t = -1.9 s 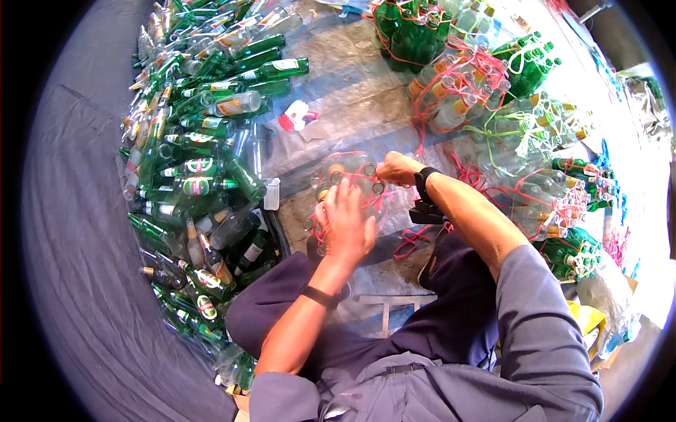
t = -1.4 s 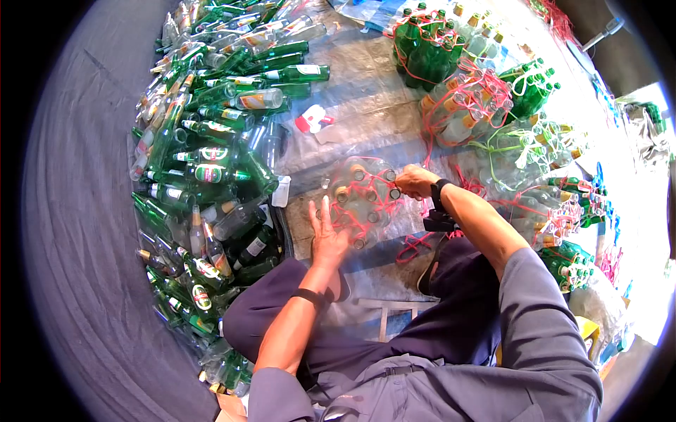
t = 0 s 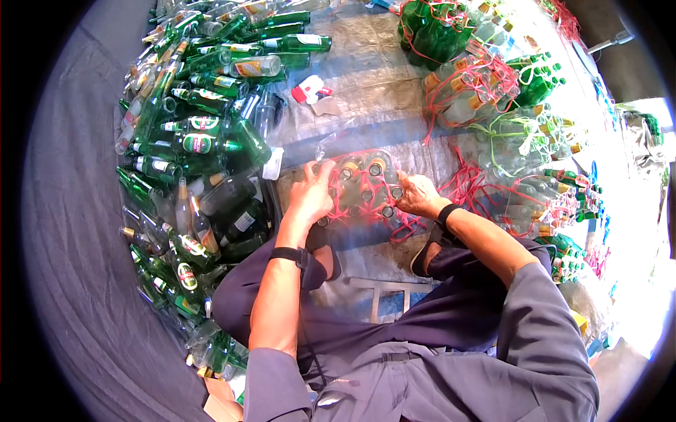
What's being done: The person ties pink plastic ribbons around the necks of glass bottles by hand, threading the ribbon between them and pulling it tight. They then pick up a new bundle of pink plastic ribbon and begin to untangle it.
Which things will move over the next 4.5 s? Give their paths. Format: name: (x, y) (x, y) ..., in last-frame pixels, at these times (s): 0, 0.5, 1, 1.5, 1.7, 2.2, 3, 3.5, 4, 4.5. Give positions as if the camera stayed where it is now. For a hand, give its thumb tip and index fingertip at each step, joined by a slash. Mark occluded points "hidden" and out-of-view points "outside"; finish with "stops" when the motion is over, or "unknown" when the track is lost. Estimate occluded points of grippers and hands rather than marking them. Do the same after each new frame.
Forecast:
bundle of clear glass bottles tied with pink ribbon: (359, 190) (362, 188) (366, 187) (368, 188) (375, 190) (378, 196) (363, 190) stops
pink plastic ribbon strand: (395, 194) (395, 195) (401, 205) (410, 210) (417, 212) (422, 214) (403, 205) (406, 209) (405, 205) (403, 204)
left hand: (323, 192)/(331, 162) (325, 192)/(331, 156) (397, 216)/(395, 212) (399, 211)/(390, 208) (400, 211)/(395, 207) (403, 211)/(403, 204) (403, 207)/(398, 202) stops
right hand: (396, 192)/(402, 178) (392, 198)/(405, 179) (405, 198)/(415, 187) (424, 208)/(423, 207) (437, 210)/(433, 214) (445, 216)/(441, 218) (407, 215)/(406, 207) (410, 209)/(410, 216) (411, 201)/(408, 200) (399, 201)/(407, 207)

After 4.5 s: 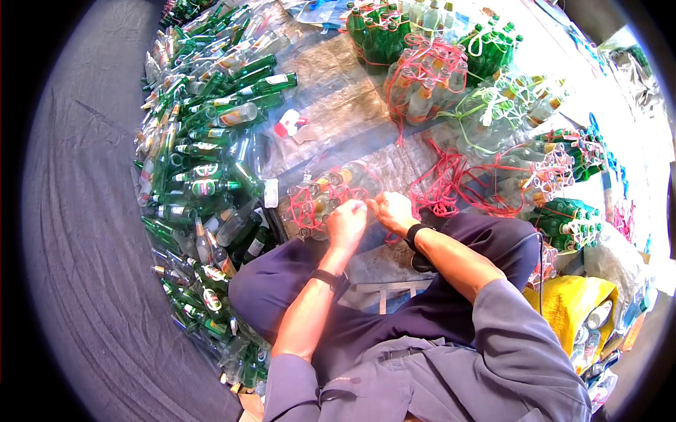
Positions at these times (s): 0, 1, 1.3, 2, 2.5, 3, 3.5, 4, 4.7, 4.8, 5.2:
left hand: (365, 204)/(362, 204) (365, 205)/(365, 205) (363, 204)/(362, 200) (368, 210)/(358, 207) (367, 210)/(355, 206) (368, 211)/(353, 202) (348, 205)/(352, 203) (350, 203)/(349, 203) stops

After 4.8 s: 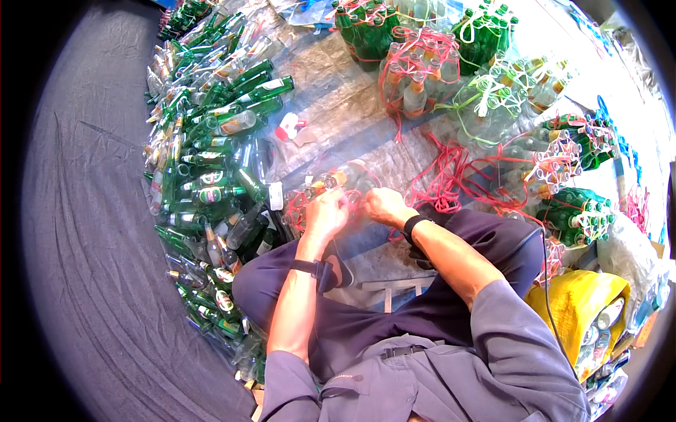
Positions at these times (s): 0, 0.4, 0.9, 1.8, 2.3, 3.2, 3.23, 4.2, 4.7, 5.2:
pink plastic ribbon strand: (355, 203) (354, 204) (351, 205) (343, 208) (344, 207) (363, 212) (364, 212) (362, 230) (356, 229) (356, 232)
left hand: (344, 204)/(345, 201) (344, 202)/(344, 200) (338, 206)/(337, 203) (319, 203)/(319, 200) (322, 195)/(316, 195) (330, 221)/(318, 204) (329, 223)/(316, 205) (299, 212)/(285, 202) (300, 204)/(281, 191) (349, 232)/(322, 206)
right hand: (364, 202)/(373, 203) (357, 204)/(372, 203) (357, 205)/(371, 203) (358, 208)/(365, 207) (358, 206)/(362, 205) (375, 206)/(381, 211) (374, 207)/(380, 212) (369, 232)/(381, 236) (365, 232)/(375, 235) (364, 232)/(376, 235)

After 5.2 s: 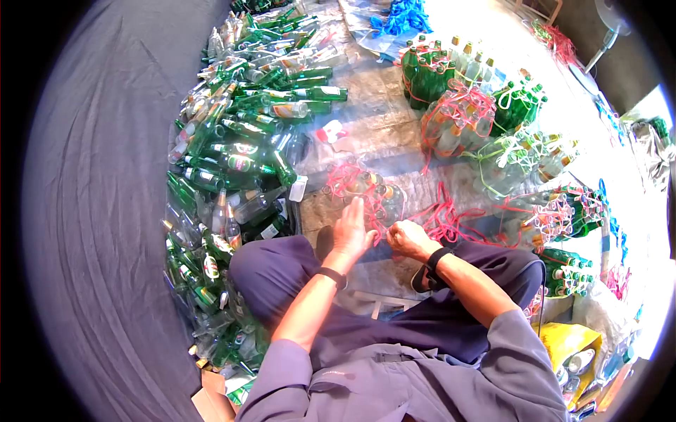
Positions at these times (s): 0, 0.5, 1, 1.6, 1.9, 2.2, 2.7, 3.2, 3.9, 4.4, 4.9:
pink plastic ribbon strand: (380, 230) (381, 231) (386, 236) (407, 248) (405, 256) (405, 254) (386, 251) (378, 241) (375, 232) stops
tangled bunch of pink plastic ribbon: (441, 219) (441, 219) (441, 219) (438, 225) (456, 219) stops
left hand: (374, 228)/(361, 197) (367, 224)/(361, 197) (370, 223)/(363, 213) (389, 229)/(385, 221) (390, 232)/(386, 224) (392, 238)/(387, 227) (401, 260)/(407, 258) (368, 229)/(364, 227) (366, 213)/(358, 218) stops
right hand: (388, 231)/(395, 237) (390, 232)/(397, 240) (396, 248)/(402, 252) (457, 231)/(458, 234) (509, 197)/(510, 199) (479, 199)/(483, 200) (380, 242)/(388, 242) (387, 235)/(390, 236) (381, 236)/(375, 236) (384, 238)/(386, 242) (386, 233)/(390, 238)

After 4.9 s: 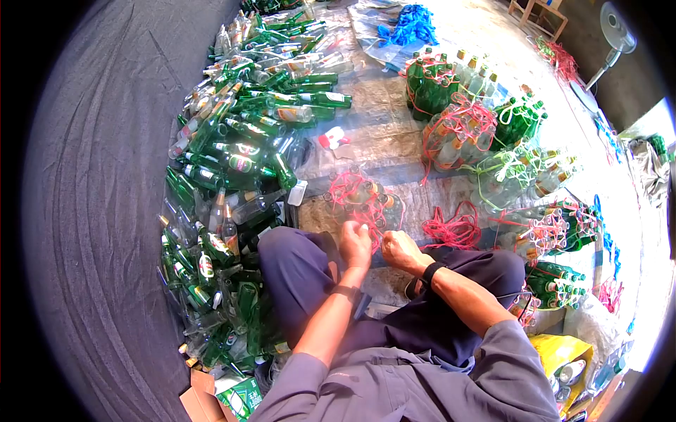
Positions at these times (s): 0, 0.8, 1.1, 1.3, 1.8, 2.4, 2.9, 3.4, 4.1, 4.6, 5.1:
bundle of clear glass bottles tied with pink ribbon: (362, 200) (361, 199) (360, 198) (366, 200) (374, 196) (376, 196) (379, 198) (374, 200) (349, 196) stops
pink plastic ribbon strand: (376, 236) (375, 221) (375, 224) (374, 228) (372, 234) (367, 243) (368, 245) (364, 242) (371, 232) (366, 217) (365, 213)
left hand: (364, 224)/(357, 225) (373, 225)/(372, 222) (372, 222)/(372, 220) (372, 222)/(371, 218) (370, 221)/(369, 219) (371, 219)/(370, 217) (371, 218)/(372, 218) (368, 216)/(370, 216) stops
right hand: (386, 241)/(389, 246) (373, 232)/(381, 235) (373, 233)/(379, 237) (374, 244)/(378, 243) (371, 265)/(374, 261) (366, 285)/(371, 286) (369, 292)/(373, 292) (384, 261)/(386, 262) (370, 214)/(360, 192) (369, 210)/(366, 201) (378, 206)/(373, 201)

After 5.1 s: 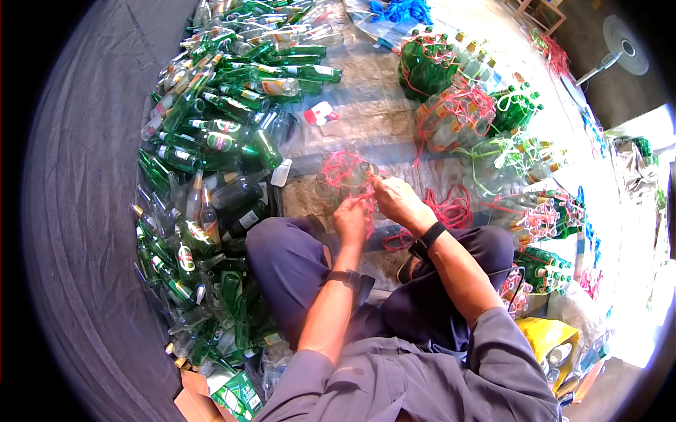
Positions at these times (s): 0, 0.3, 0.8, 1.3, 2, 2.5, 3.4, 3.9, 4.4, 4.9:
right hand: (382, 190)/(377, 184) (382, 192)/(383, 192) (376, 194)/(378, 195) (369, 192)/(374, 193) (369, 188)/(375, 190) (372, 189)/(375, 191) (368, 195)/(373, 192) (366, 193)/(373, 192) (362, 192)/(369, 195) (361, 197)/(369, 197)

